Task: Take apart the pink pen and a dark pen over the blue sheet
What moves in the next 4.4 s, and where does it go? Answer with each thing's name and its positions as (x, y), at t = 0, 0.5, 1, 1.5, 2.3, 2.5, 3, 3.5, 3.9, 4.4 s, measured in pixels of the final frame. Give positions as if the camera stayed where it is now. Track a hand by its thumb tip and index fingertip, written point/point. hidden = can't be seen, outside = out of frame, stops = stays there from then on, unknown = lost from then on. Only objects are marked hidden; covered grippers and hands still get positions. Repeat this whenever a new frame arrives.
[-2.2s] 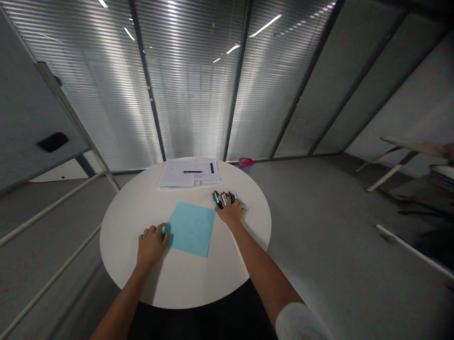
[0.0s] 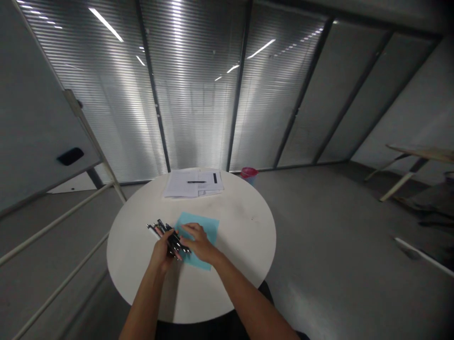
bunch of assorted pens: (169, 240) (142, 219) (143, 222) (144, 225) (143, 226) (143, 224) (141, 231) stops
blue paper sheet: (196, 238) (186, 234) (185, 233) (187, 232) (187, 232) (187, 232) (187, 232) (186, 230) (185, 227) (185, 226)
left hand: (176, 230)/(179, 232) (144, 228)/(138, 228) (145, 226)/(134, 225) (153, 225)/(134, 225) (152, 229)/(137, 225) (152, 227)/(139, 224) (143, 240)/(131, 235) (145, 245)/(132, 240) (146, 246)/(133, 239) (179, 253)/(179, 238)
right hand: (182, 241)/(182, 226) (198, 244)/(197, 231) (196, 244)/(196, 229) (197, 246)/(198, 230) (200, 245)/(199, 232) (201, 245)/(200, 232) (203, 242)/(202, 231) (201, 245)/(200, 231) (202, 240)/(200, 228) (221, 242)/(219, 230)

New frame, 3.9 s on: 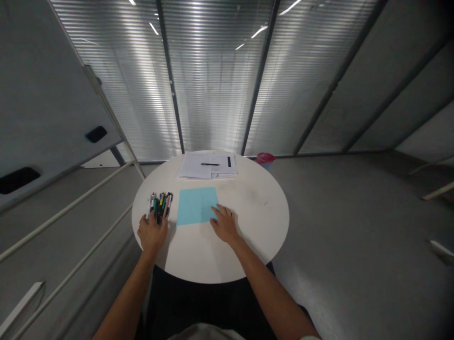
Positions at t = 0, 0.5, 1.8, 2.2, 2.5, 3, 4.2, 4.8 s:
pink pen: (165, 208) (166, 207) (166, 207) (166, 207) (166, 203) (168, 203) (210, 209) (210, 210)
left hand: (164, 219)/(152, 212) (192, 228)/(193, 215) (190, 228)/(191, 217) (169, 216)/(166, 213) (167, 217)/(164, 214) (167, 215)/(165, 213) (205, 212)/(206, 213) (200, 213)/(200, 215)
right hand: (213, 220)/(213, 209) (232, 223)/(231, 212) (231, 225)/(230, 215) (232, 225)/(230, 215) (232, 225)/(230, 215) (233, 225)/(230, 215) (227, 204)/(224, 207) (227, 207)/(224, 210)

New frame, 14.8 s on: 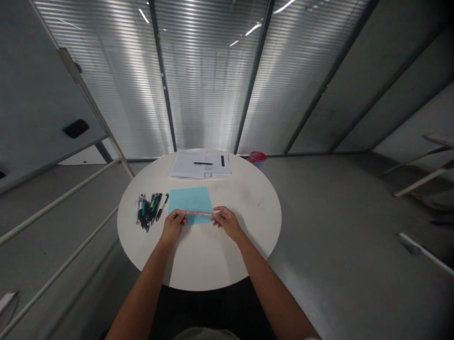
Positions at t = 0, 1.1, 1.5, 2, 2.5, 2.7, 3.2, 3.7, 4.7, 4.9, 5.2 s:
pink pen: (200, 213) (201, 214) (201, 213) (201, 214) (202, 213) (201, 215) (202, 214) (202, 213) (213, 207) (217, 204) (218, 205)
left hand: (186, 211)/(184, 217) (188, 213)/(187, 217) (188, 213)/(188, 215) (188, 212)/(187, 215) (188, 212)/(187, 215) (187, 212)/(187, 215) (187, 212)/(187, 215) (187, 212)/(188, 212) (180, 209)/(181, 210) stops
right hand: (214, 215)/(214, 212) (216, 211)/(216, 214) (217, 211)/(215, 213) (216, 212)/(215, 213) (214, 214)/(215, 213) (216, 212)/(215, 215) (216, 211)/(215, 215) (215, 215)/(215, 214) (227, 206)/(227, 206) stops

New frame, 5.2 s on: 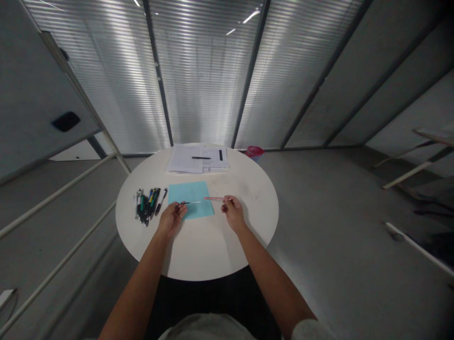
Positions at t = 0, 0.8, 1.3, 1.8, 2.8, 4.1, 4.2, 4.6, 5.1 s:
pink pen: (217, 198) (210, 200) (205, 200) (203, 202) stops
thin dark ink refill: (189, 202) (190, 205) (193, 209) (193, 206) (199, 206) stops
left hand: (178, 203)/(179, 204) (181, 204)/(181, 204) (187, 206)/(185, 206) (182, 205)/(180, 204) (185, 206)/(184, 208) (195, 211)/(194, 214) (192, 210)/(192, 212) (188, 209)/(188, 207) (190, 215)/(191, 208)
right hand: (226, 199)/(226, 198) (214, 209)/(210, 205) (211, 215)/(207, 209) (210, 210)/(209, 212) (209, 215)/(208, 213) (197, 217)/(198, 217) (198, 216)/(198, 217) (210, 207)/(211, 209) (208, 208)/(210, 210)

